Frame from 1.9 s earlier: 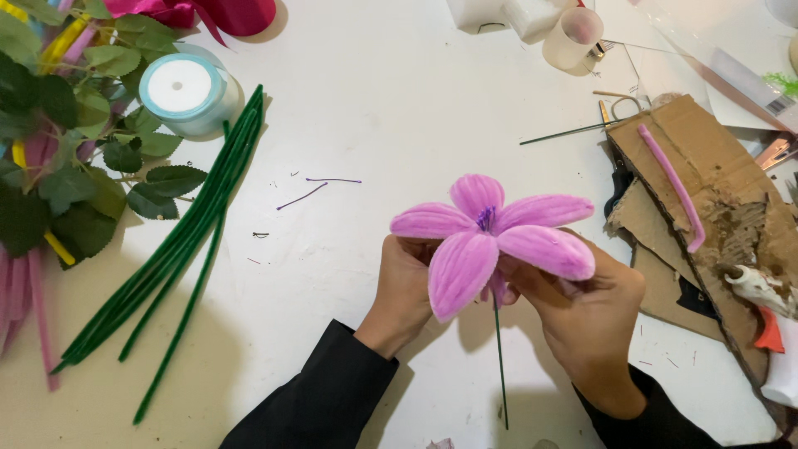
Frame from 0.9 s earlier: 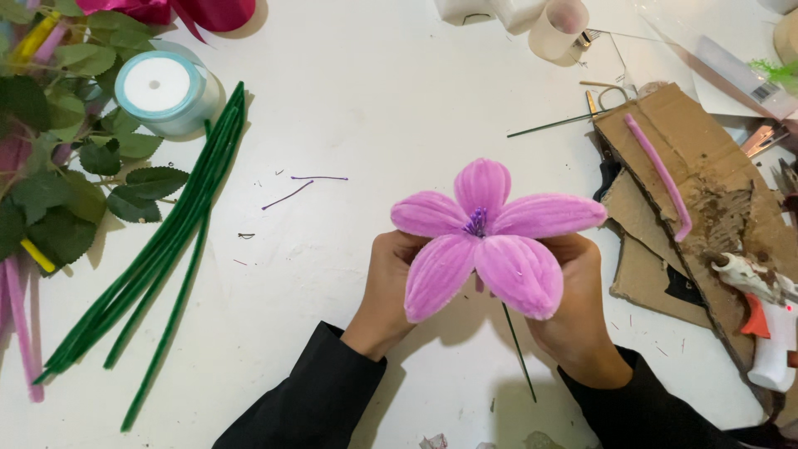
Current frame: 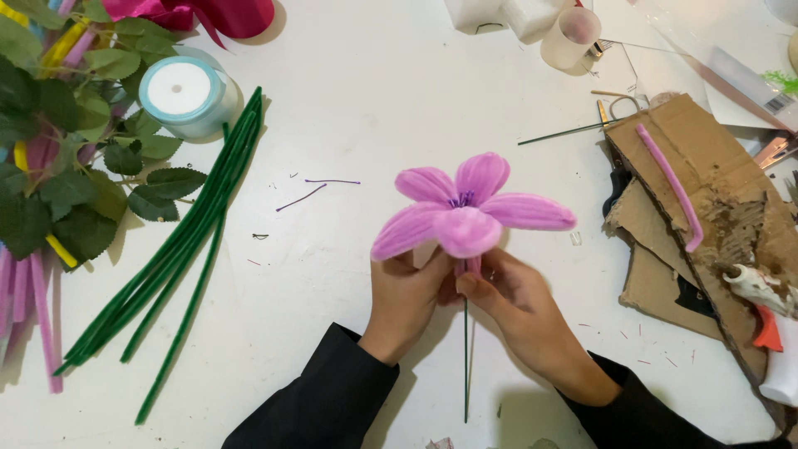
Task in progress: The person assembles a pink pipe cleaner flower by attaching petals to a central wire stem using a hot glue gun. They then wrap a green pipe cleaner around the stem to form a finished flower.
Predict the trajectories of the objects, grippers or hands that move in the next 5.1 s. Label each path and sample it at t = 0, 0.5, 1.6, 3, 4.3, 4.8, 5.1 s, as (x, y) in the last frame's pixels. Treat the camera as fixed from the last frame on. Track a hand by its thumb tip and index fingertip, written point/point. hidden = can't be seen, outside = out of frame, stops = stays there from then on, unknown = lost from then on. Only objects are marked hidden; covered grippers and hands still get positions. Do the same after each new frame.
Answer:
pink pipe cleaner flower on wire stem: (465, 217) (458, 204) (467, 218) (430, 193) (498, 220) (576, 308) (571, 308)
left hand: (457, 249)/(452, 237) (462, 232)/(476, 228) (472, 250)/(477, 251) (432, 223)/(456, 238) (497, 274)/(502, 232) (556, 316)/(567, 291) (522, 272)/(515, 282)
right hand: (464, 284)/(452, 280) (468, 274)/(470, 312) (468, 290)/(475, 330) (465, 299)/(462, 316) (561, 240)/(558, 220) outside/(659, 182) (625, 279)/(596, 235)

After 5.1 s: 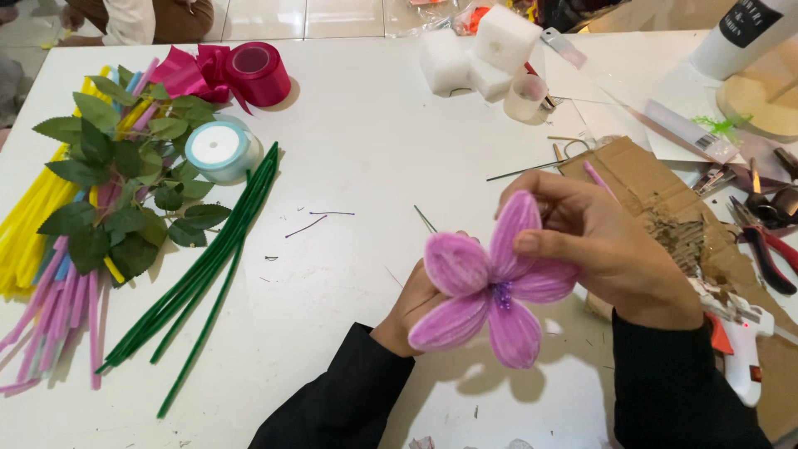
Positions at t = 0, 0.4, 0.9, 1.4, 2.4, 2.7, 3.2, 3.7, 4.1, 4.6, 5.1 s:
pink pipe cleaner flower on wire stem: (499, 291) (493, 273) (487, 275) (487, 268) (476, 265) (478, 264) (453, 246) (399, 193) (434, 197) stops
left hand: (470, 270)/(467, 281) (480, 253)/(448, 234) (472, 275)/(482, 267) (466, 268)/(475, 269) (458, 269)/(466, 247) (463, 274)/(467, 255) (432, 269)/(422, 221) (358, 264)/(332, 269) (432, 237)/(449, 216) (431, 229)/(455, 226) (434, 227)/(452, 236)
right hand: (512, 254)/(503, 230) (525, 238)/(525, 226) (572, 171)/(498, 225) (530, 257)/(500, 235) (489, 285)/(483, 234) (485, 279)/(482, 235) (490, 246)/(461, 210) (454, 240)/(455, 232) (471, 293)/(472, 291) (473, 291)/(478, 298) (466, 290)/(471, 293)

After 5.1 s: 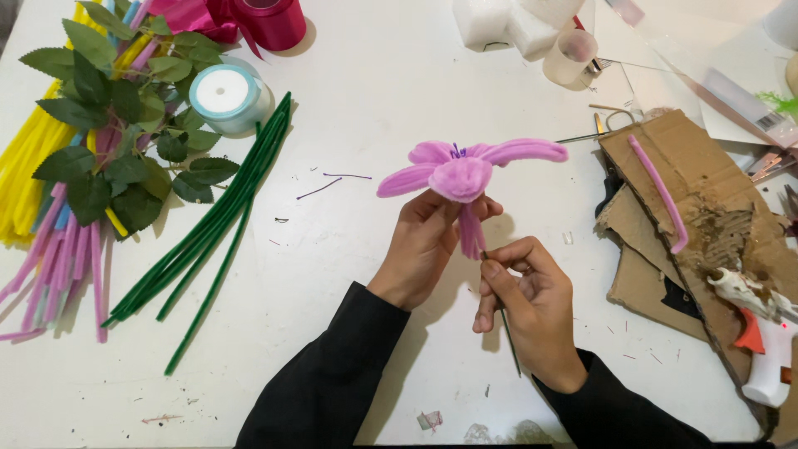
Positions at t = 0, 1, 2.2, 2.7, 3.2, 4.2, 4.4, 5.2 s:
pink pipe cleaner flower on wire stem: (461, 167) (472, 178) (498, 194) (524, 235) (549, 277) (545, 327) (536, 300) (528, 288)
left hand: (462, 201)/(481, 212) (472, 218)/(480, 217) (497, 222)/(509, 247) (462, 272)/(461, 226) (506, 299)/(505, 207) (492, 317)/(514, 322) (510, 289)/(530, 292) (519, 263)/(522, 268)
right hand: (489, 271)/(494, 275) (502, 272)/(499, 263) (516, 262)/(504, 250) (584, 326)/(622, 318) (544, 275)/(560, 246) (741, 290)/(685, 225) (697, 288)/(588, 215) (585, 291)/(577, 277)

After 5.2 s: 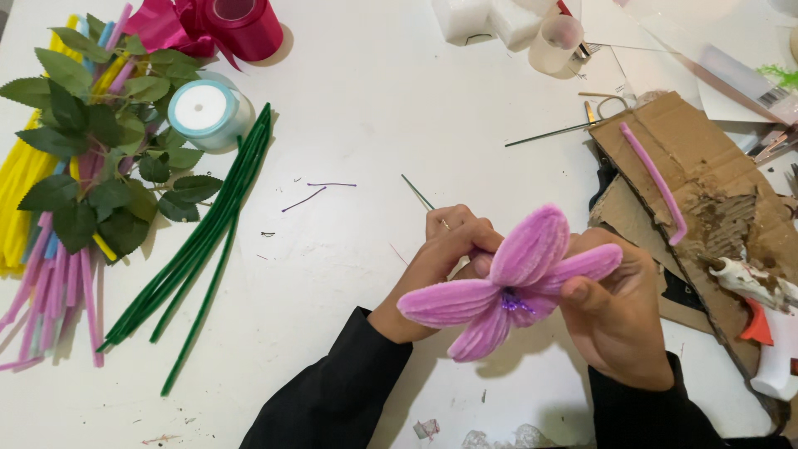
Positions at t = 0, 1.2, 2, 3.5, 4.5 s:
right hand: (566, 296)/(560, 280) (560, 308)/(543, 257) (509, 300)/(531, 274) (551, 311)/(546, 250) (508, 317)/(520, 301)

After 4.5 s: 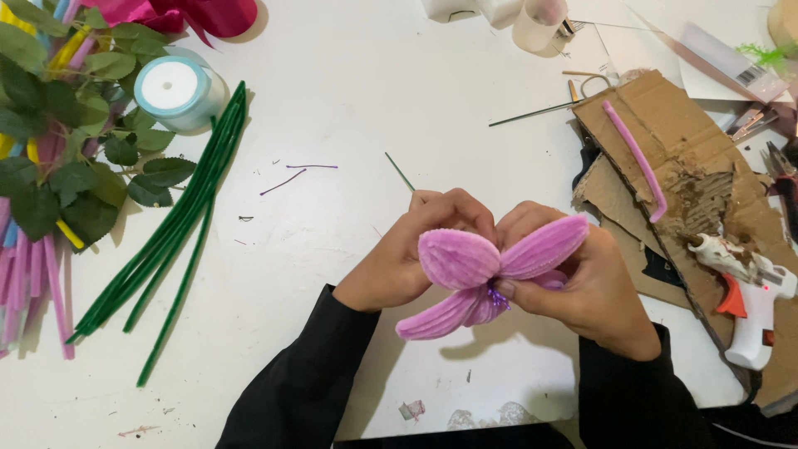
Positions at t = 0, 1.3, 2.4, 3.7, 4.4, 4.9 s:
pink pipe cleaner flower on wire stem: (494, 282) (477, 257) (492, 273) (486, 264) (473, 247) (484, 249)
left hand: (475, 262)/(487, 251) (442, 273)/(478, 244) (470, 259)/(472, 247) (456, 254)/(453, 216) (457, 246)/(441, 213) (468, 241)/(448, 210)
right hand: (494, 295)/(505, 279) (500, 284)/(501, 210) (497, 281)/(505, 258) (529, 240)/(511, 230) (533, 260)/(508, 208) (487, 282)/(486, 242)

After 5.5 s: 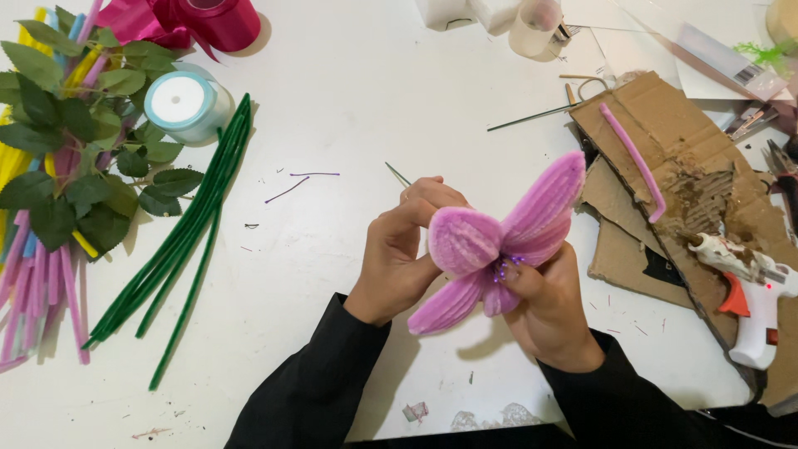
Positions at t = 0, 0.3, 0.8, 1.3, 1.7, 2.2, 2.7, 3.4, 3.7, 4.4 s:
pink pipe cleaner flower on wire stem: (497, 262) (501, 260) (494, 251) (491, 251) (494, 252) (492, 251) (487, 252) (470, 236) (419, 190) (398, 168)
left hand: (480, 256)/(461, 249) (484, 256)/(470, 258) (479, 245)/(464, 251) (479, 256)/(459, 208) (485, 259)/(472, 229) (483, 260)/(468, 241) (483, 257)/(471, 231) (454, 255)/(435, 208) (347, 262)/(352, 271) (398, 215)/(415, 185)
right hand: (502, 274)/(498, 238) (507, 271)/(499, 236) (494, 255)/(488, 229) (503, 260)/(490, 225) (503, 260)/(496, 230) (497, 256)/(496, 235) (493, 254)/(492, 232) (536, 256)/(500, 220) (458, 260)/(470, 236) (468, 268)/(458, 271)

